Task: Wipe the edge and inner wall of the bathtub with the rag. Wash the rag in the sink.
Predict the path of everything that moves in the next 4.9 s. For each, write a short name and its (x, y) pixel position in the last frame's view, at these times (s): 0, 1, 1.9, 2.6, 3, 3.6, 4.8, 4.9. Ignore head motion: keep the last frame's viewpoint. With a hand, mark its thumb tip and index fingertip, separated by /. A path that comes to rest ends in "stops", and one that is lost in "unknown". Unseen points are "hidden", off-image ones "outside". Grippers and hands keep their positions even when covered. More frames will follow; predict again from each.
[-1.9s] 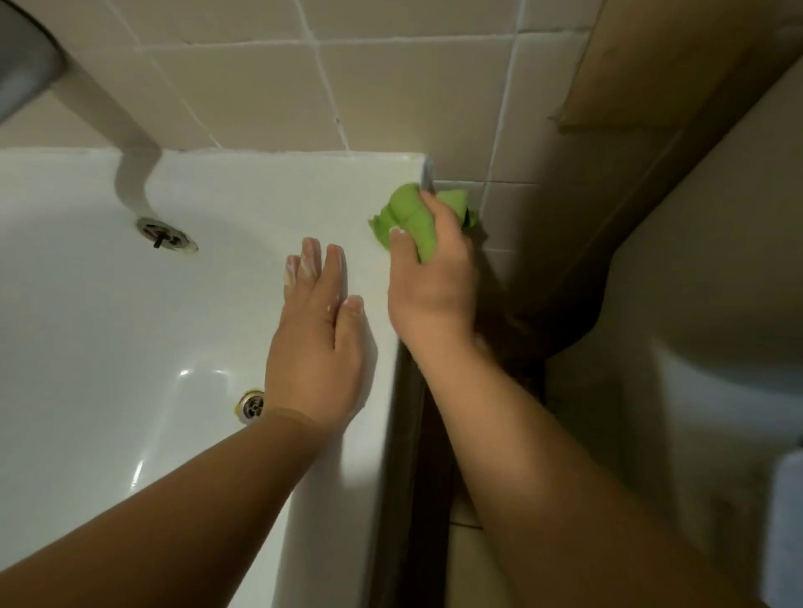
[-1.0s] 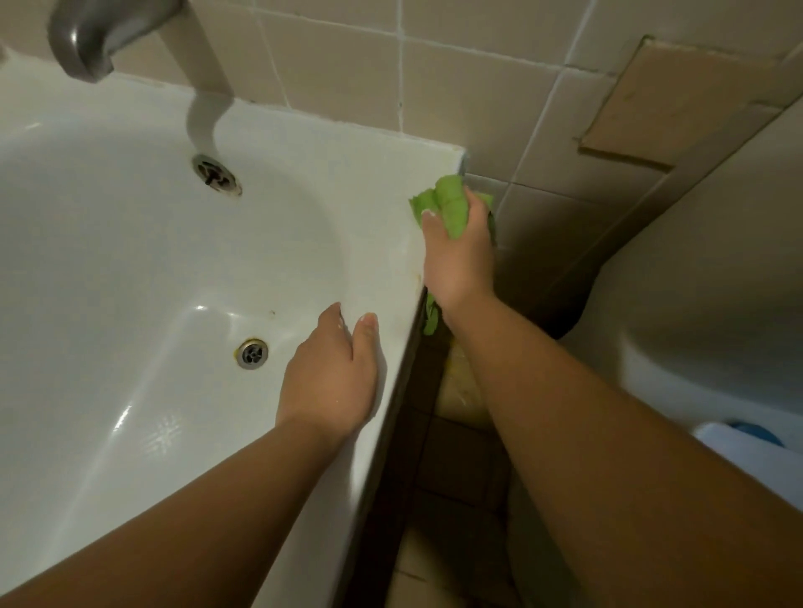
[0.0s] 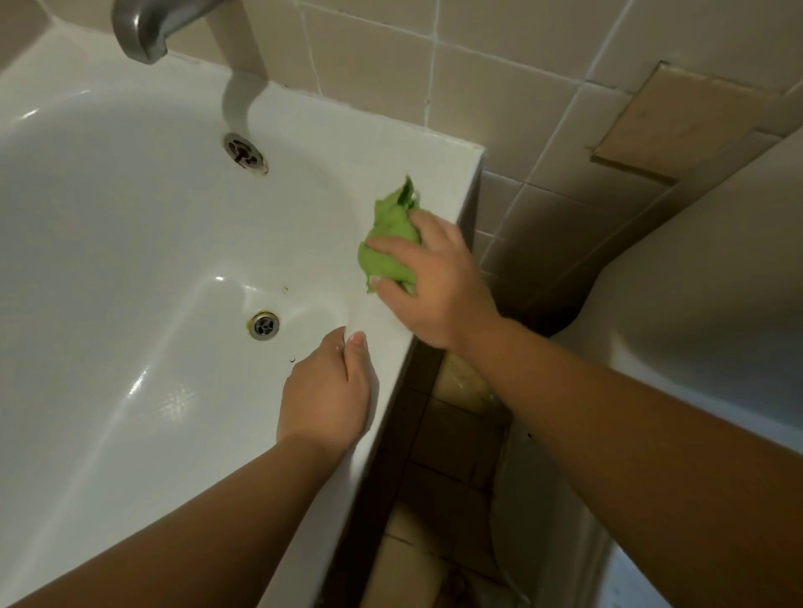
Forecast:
green rag: (393, 239) (438, 162) (399, 322) (412, 597) outside hidden hidden hidden
left hand: (348, 332)/(355, 366) (389, 323)/(351, 307) (337, 392)/(339, 407) outside outside unknown
right hand: (376, 277)/(372, 242) (420, 185)/(426, 151) (368, 364)/(374, 317) outside unknown

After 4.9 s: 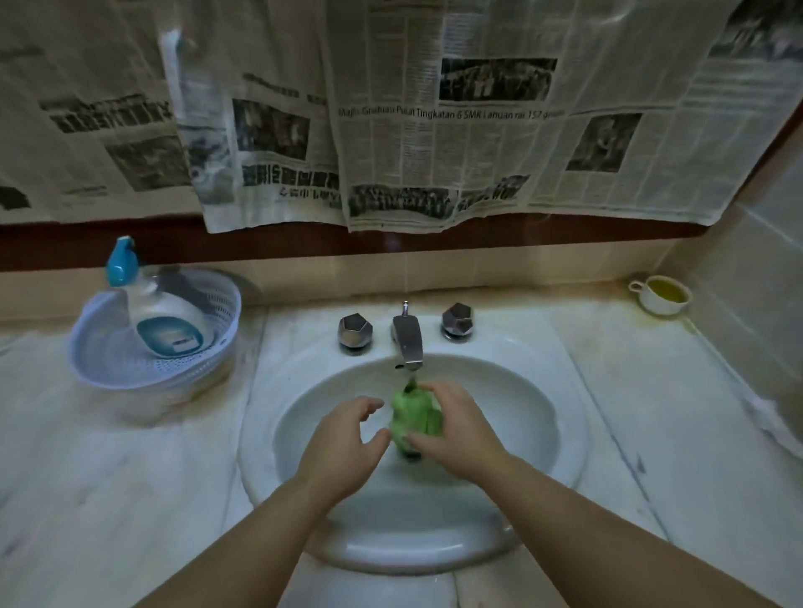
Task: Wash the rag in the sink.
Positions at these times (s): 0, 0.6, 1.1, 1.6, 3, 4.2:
green rag: (415, 416) (430, 428) (430, 428) (430, 428) (417, 425) (412, 455)
left hand: (388, 427)/(381, 399) (417, 365)/(405, 341) (418, 359)/(408, 338) (419, 370)/(411, 340) (415, 435)/(403, 416) (408, 394)/(415, 419)
right hand: (405, 435)/(417, 387) (438, 320)/(456, 319) (441, 327)/(454, 323) (446, 331)/(452, 312) (422, 447)/(433, 422) (421, 401)/(413, 425)

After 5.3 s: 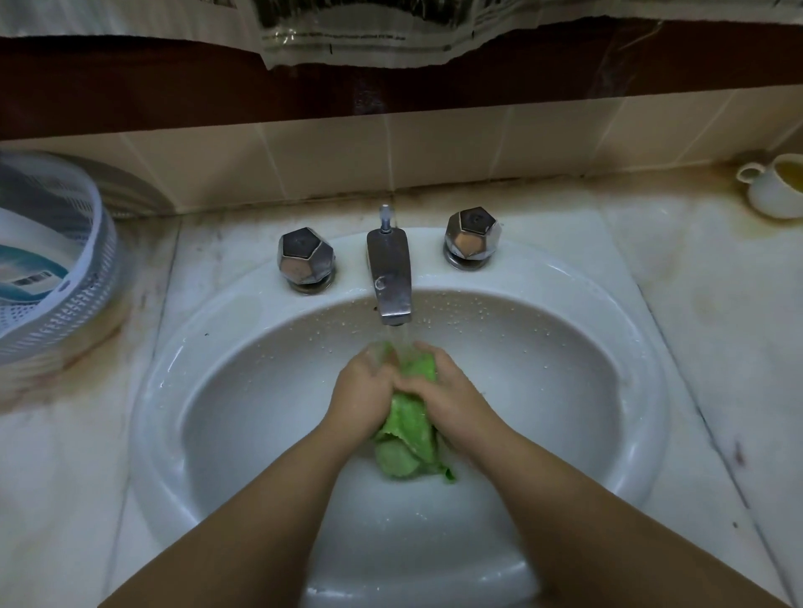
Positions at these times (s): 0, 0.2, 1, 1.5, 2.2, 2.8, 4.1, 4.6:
green rag: (409, 424) (401, 418) (410, 418) (426, 398) (405, 413) (420, 398) (416, 394) (409, 394)
left hand: (397, 358)/(406, 361) (385, 334)/(400, 358) (400, 346)/(403, 368) (429, 363)/(429, 342) (384, 341)/(400, 349) (427, 361)/(415, 339) (438, 382)/(418, 345) (414, 339)/(418, 343)
right hand: (388, 380)/(401, 348) (382, 387)/(392, 358) (398, 349)/(395, 355) (431, 336)/(423, 327) (378, 401)/(391, 356) (447, 302)/(418, 330) (436, 310)/(408, 345) (423, 336)/(408, 349)

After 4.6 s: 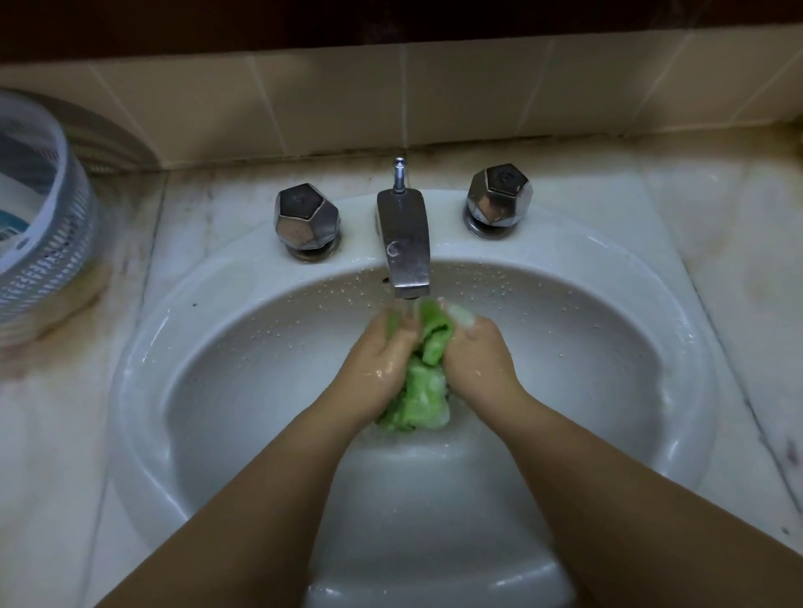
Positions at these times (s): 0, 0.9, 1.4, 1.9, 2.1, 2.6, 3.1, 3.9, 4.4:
green rag: (422, 376) (404, 387) (418, 360) (406, 372) (403, 379) (408, 351) (408, 355) (420, 363) (425, 372)
left hand: (428, 315)/(431, 320) (423, 329)/(421, 326) (440, 367)/(430, 303) (411, 318)/(413, 334) (409, 306)/(420, 316) (397, 318)/(395, 331) (428, 330)/(417, 321) (418, 335)/(415, 316) (428, 331)/(427, 325)
right hand: (437, 312)/(419, 326) (396, 350)/(418, 285) (439, 296)/(435, 332) (376, 394)/(392, 314) (412, 322)/(410, 318) (382, 359)/(392, 330) (416, 307)/(408, 305) (430, 305)/(419, 321) (410, 330)/(415, 289)

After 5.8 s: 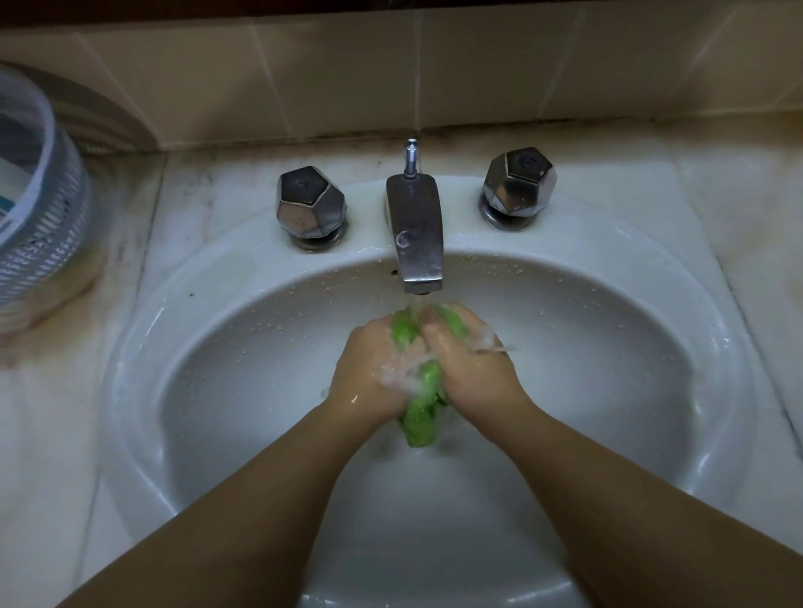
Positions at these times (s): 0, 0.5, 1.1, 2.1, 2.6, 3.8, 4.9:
green rag: (424, 380) (455, 367) (433, 350) (450, 368) (424, 372) (433, 335) (433, 358)
left hand: (438, 343)/(427, 354) (481, 358)/(475, 319) (459, 338)/(435, 306) (479, 407)/(470, 316) (421, 309)/(434, 328) (461, 351)/(457, 292) (429, 305)/(426, 304)
right hand: (420, 307)/(420, 332) (487, 277)/(441, 313) (456, 286)/(442, 322) (472, 285)/(443, 318) (434, 292)/(431, 328) (452, 276)/(429, 306) (425, 282)/(419, 301)

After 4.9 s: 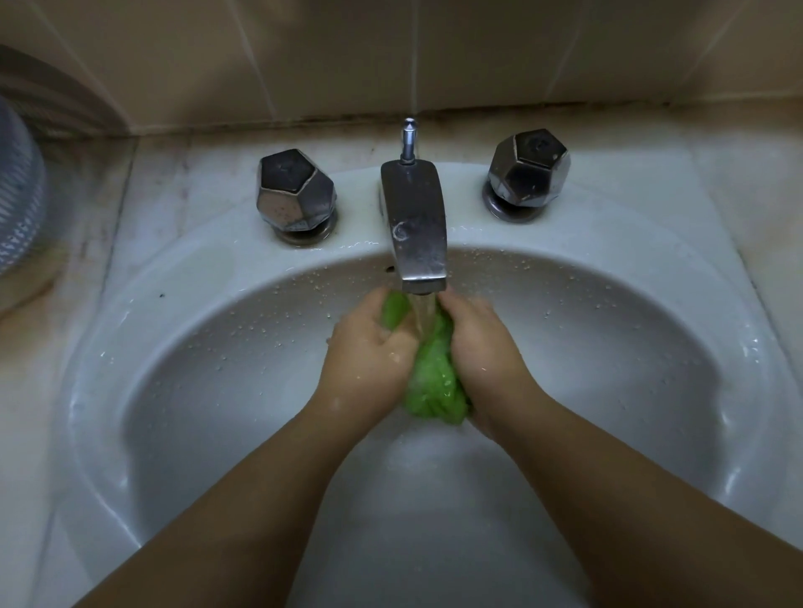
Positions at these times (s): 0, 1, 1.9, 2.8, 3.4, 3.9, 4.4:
green rag: (433, 364) (410, 377) (418, 351) (412, 347) (417, 354) (368, 377) (406, 374)
left hand: (428, 305)/(425, 304) (435, 422)/(466, 390) (422, 366)/(418, 360) (434, 387)/(422, 362) (427, 361)/(410, 357) (390, 406)/(396, 391) (408, 378)/(418, 351)
right hand: (424, 279)/(417, 300) (446, 419)/(394, 305) (420, 392)/(414, 381) (451, 349)/(444, 358) (414, 378)/(411, 345) (378, 337)/(387, 341) (411, 407)/(418, 400)

